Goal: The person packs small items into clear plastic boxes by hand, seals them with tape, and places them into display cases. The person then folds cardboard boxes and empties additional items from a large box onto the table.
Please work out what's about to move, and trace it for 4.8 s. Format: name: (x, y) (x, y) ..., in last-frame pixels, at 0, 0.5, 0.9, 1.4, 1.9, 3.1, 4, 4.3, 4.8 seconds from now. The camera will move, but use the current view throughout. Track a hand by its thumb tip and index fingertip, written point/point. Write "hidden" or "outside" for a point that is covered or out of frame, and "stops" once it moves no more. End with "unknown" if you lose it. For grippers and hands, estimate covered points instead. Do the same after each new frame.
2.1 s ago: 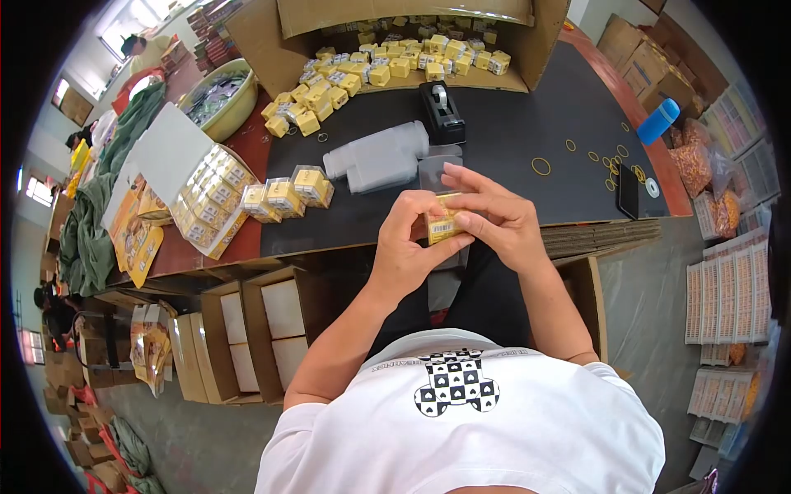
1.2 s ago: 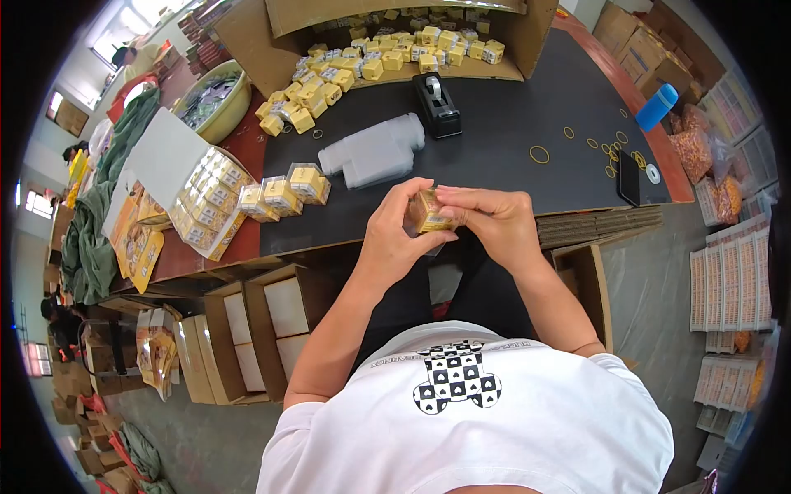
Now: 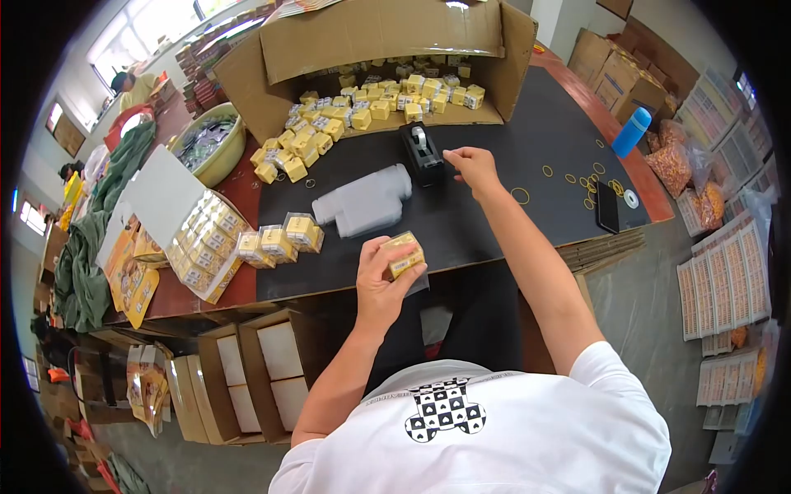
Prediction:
clear plastic box with yellow insert: (403, 254) (393, 261) (399, 262) (394, 259) (410, 241) (401, 240) (414, 229) (413, 230) (396, 237)
yellow keycap keychain: hidden hidden hidden hidden hidden hidden hidden (429, 107) (477, 158)
strip of clear tape: hidden hidden (433, 170) (432, 182) (424, 249) hidden hidden hidden hidden
left hand: (420, 270)/(409, 246) (410, 275)/(401, 253) (416, 277)/(407, 255) (413, 267)/(400, 243) (416, 253)/(411, 228) (405, 247)/(388, 229) (412, 248)/(403, 213) (413, 252)/(404, 217) (394, 256)/(379, 222)
right hand: (447, 154)/(447, 161) (434, 154)/(435, 154) (438, 169)/(438, 167) (443, 187)/(444, 193) (432, 250)/(429, 255) (423, 259)/(424, 252) (413, 108)/(427, 114) (437, 118)/(440, 107) (489, 185)/(476, 152)

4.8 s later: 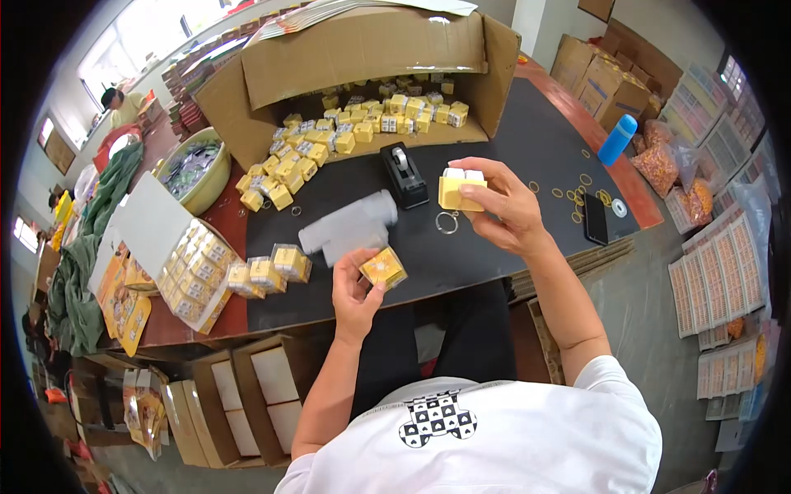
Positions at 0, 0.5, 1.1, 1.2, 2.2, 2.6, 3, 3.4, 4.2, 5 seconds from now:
clear plastic box with yellow insert: (383, 268) (410, 290) (402, 279) (400, 278) (422, 302) (422, 306) (421, 307) (415, 301) (382, 269) (383, 270)
yellow keycap keychain: (461, 190) (433, 226) (399, 280) (398, 273) (419, 295) (421, 300) (420, 300) (414, 296) (381, 267) (383, 267)
left hand: (381, 287)/(365, 253) (406, 303)/(393, 262) (408, 300)/(381, 263) (407, 301)/(380, 261) (428, 312)/(411, 270) (427, 317)/(414, 271) (425, 322)/(412, 272) (422, 316)/(408, 269) (391, 287)/(384, 268) (393, 285)/(386, 267)
right hand: (474, 215)/(460, 185) (443, 257)/(429, 213) (415, 291)/(400, 268) (423, 289)/(412, 266) (438, 300)/(425, 285) (433, 296)/(423, 281) (436, 284)/(425, 271) (431, 291)/(418, 279) (425, 172)/(426, 178) (424, 188)/(424, 189)

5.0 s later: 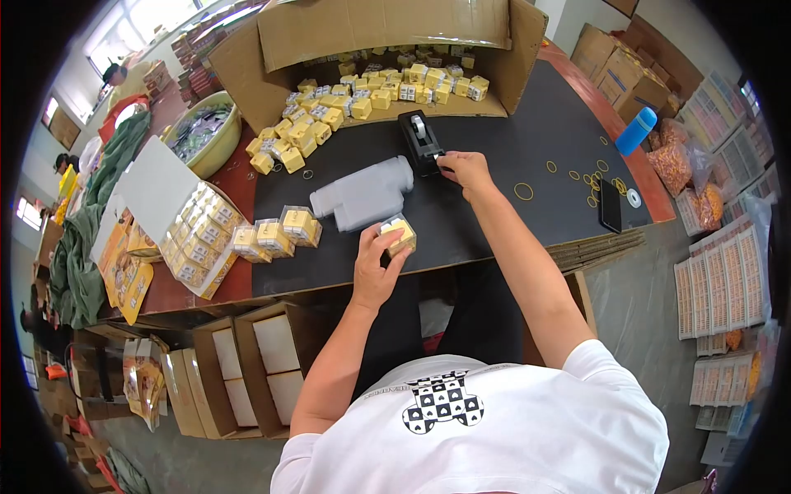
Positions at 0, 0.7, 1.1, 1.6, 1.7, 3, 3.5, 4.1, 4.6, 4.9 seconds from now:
clear plastic box with yellow insert: (397, 236) (417, 235) (438, 266) (425, 249) (418, 244) (325, 236) (280, 226) (228, 221) stops
yellow keycap keychain: (397, 233) (416, 232) (431, 258) (424, 247) (418, 241) (331, 227) (287, 214) (231, 221) stops
clear box with yellow keychain: (251, 243) (251, 243) (251, 243) (251, 243) (251, 243) (258, 244) (192, 257) (180, 275) stops
clear box with yellow keychain: (274, 238) (274, 238) (274, 238) (274, 238) (274, 238) (277, 234) (211, 244) (192, 260) (195, 261) (198, 262)
clear box with yellow keychain: (299, 226) (299, 226) (299, 226) (299, 226) (299, 226) (286, 223) (232, 226) (195, 242) stops
strip of clear tape: (435, 159) (432, 221) hidden hidden hidden hidden hidden hidden hidden hidden
left hand: (407, 252)/(401, 233) (423, 253)/(414, 225) (447, 269)/(433, 236) (440, 268)/(425, 234) (435, 265)/(420, 233) (282, 245)/(274, 206) (215, 265)/(182, 244) (196, 271)/(166, 262) (204, 263)/(176, 247) (207, 263)/(182, 243)
right hand: (442, 157)/(442, 158) (444, 228)/(440, 231) (433, 245)/(430, 241) (438, 244)/(438, 209) (431, 255)/(437, 214) (311, 230)/(303, 202) (274, 232)/(262, 203) (234, 229)/(210, 210) (228, 231)/(201, 221) (224, 235)/(199, 224)

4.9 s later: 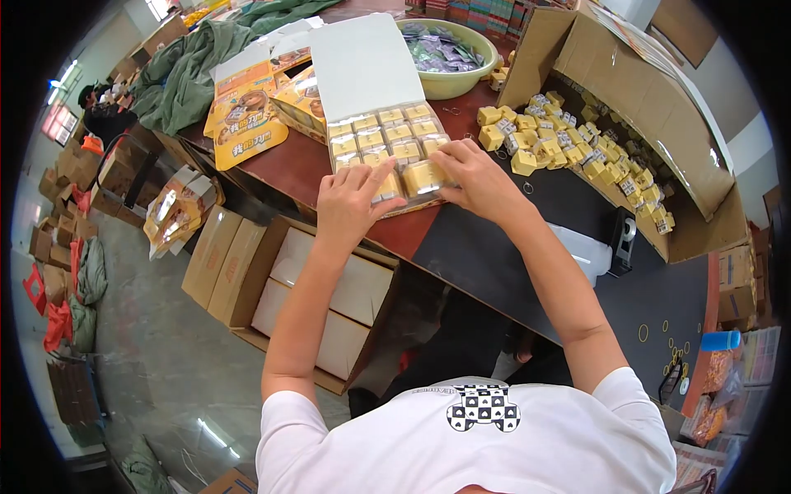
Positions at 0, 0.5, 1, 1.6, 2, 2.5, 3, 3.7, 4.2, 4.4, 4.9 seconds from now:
clear plastic box with yellow insert: (444, 174) (436, 170) (444, 167) (450, 170) (437, 176) (427, 185) (409, 193) (409, 193) hidden hidden hidden
clear box with yellow keychain: (353, 180) hidden hidden hidden hidden hidden (353, 201) (353, 201) hidden hidden hidden
left hand: (400, 198)/(392, 158) (401, 194)/(398, 154) (400, 197)/(391, 165) (398, 196)/(391, 163) (401, 196)/(394, 160) (409, 205)/(402, 153) (380, 173)/(368, 138) (334, 92)/(326, 88) (368, 218)/(356, 167) (377, 222)/(369, 170) (374, 207)/(367, 165)
right hand: (443, 189)/(430, 158) (430, 187)/(419, 156) (454, 182)/(438, 151) (464, 181)/(457, 147) (438, 188)/(427, 149) (420, 197)/(417, 152) (402, 176)/(399, 139) (441, 74)/(422, 86) (428, 212)/(419, 163) (434, 220)/(423, 173) (435, 192)/(419, 157)

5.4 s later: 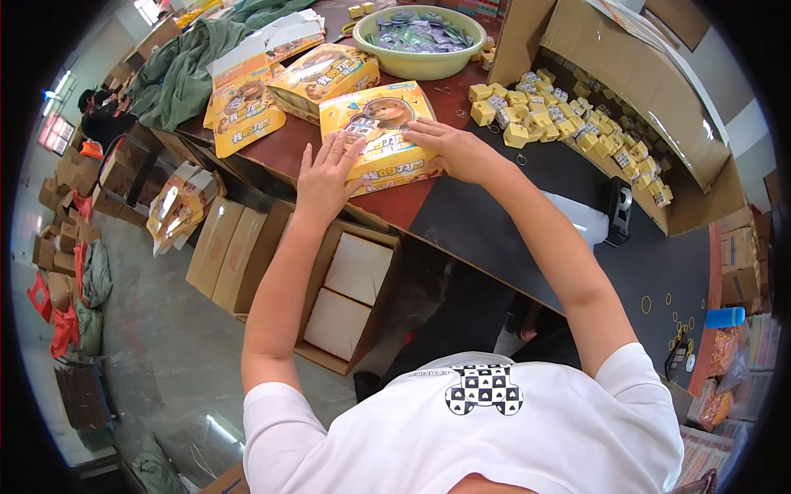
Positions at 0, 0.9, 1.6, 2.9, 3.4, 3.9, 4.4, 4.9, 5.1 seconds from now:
yellow printed display box: (379, 136) (388, 126) (401, 134) (401, 137) (396, 137) (395, 147) (394, 162) (405, 174) (405, 174)
strip of clear tape: hidden hidden hidden (617, 234) (619, 250) (545, 229) (459, 184) (470, 218) (478, 226)
left hand: (366, 179)/(360, 141) (382, 188)/(392, 133) (394, 179)/(401, 130) (392, 177)/(401, 130) (392, 180)/(399, 133) (394, 179)/(393, 125) (401, 206)/(403, 159) (472, 212)/(465, 212) (478, 217)/(470, 215)
right hand: (436, 164)/(405, 135) (434, 173)/(422, 143) (631, 219)/(628, 224) (616, 238)/(615, 239) (624, 260)/(622, 262) (551, 233)/(544, 235) (490, 184)/(470, 180) (495, 223)/(475, 228) (496, 230)/(478, 234)

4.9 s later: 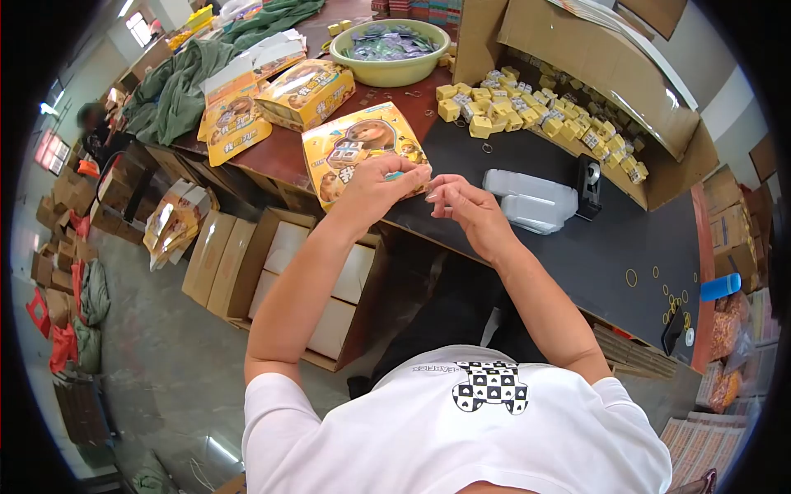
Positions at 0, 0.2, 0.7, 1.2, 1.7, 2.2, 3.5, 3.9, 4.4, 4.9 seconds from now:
yellow printed display box: (366, 156) (366, 156) (366, 156) (366, 156) (368, 153) (363, 152) (284, 106) (281, 74) (291, 68) (288, 43)
strip of clear tape: (426, 186) (435, 195) (416, 229) (396, 228) (388, 202) hidden hidden hidden hidden hidden
left hand: (425, 178)/(422, 182) (433, 185)/(427, 185) (410, 220)/(405, 218) (392, 219)/(387, 218) (382, 193)/(381, 188) (375, 187)/(376, 173) (268, 150)/(258, 138) (272, 83)/(274, 88) (279, 77)/(287, 80) (263, 51)/(270, 34)
right hand: (449, 189)/(433, 196) (452, 197)/(437, 203) (440, 217)/(425, 218) (404, 233)/(403, 233) (390, 202)/(390, 213) (394, 204)/(399, 216) (383, 111)/(381, 96) (414, 201)/(407, 193) (409, 208)/(403, 202) (414, 212)/(408, 207)

